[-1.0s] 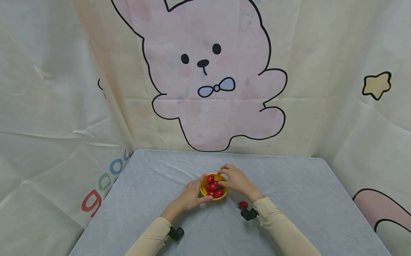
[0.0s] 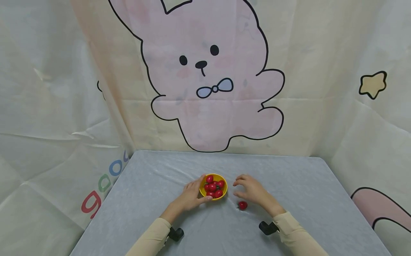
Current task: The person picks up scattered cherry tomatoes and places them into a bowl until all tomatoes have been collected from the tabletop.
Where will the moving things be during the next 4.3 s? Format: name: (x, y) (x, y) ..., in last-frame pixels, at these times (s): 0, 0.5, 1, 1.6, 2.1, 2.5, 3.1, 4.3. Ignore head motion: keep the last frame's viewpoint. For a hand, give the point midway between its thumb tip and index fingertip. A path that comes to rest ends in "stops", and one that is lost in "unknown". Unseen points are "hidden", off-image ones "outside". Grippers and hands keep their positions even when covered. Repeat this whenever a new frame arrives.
red cherry tomato: (243, 206) (243, 206) (242, 206) (243, 205) (243, 202) (241, 196) (233, 188) (212, 183)
right hand: (236, 192) (242, 200) (244, 204) (245, 209) (245, 207) (243, 200) (234, 193) (214, 186)

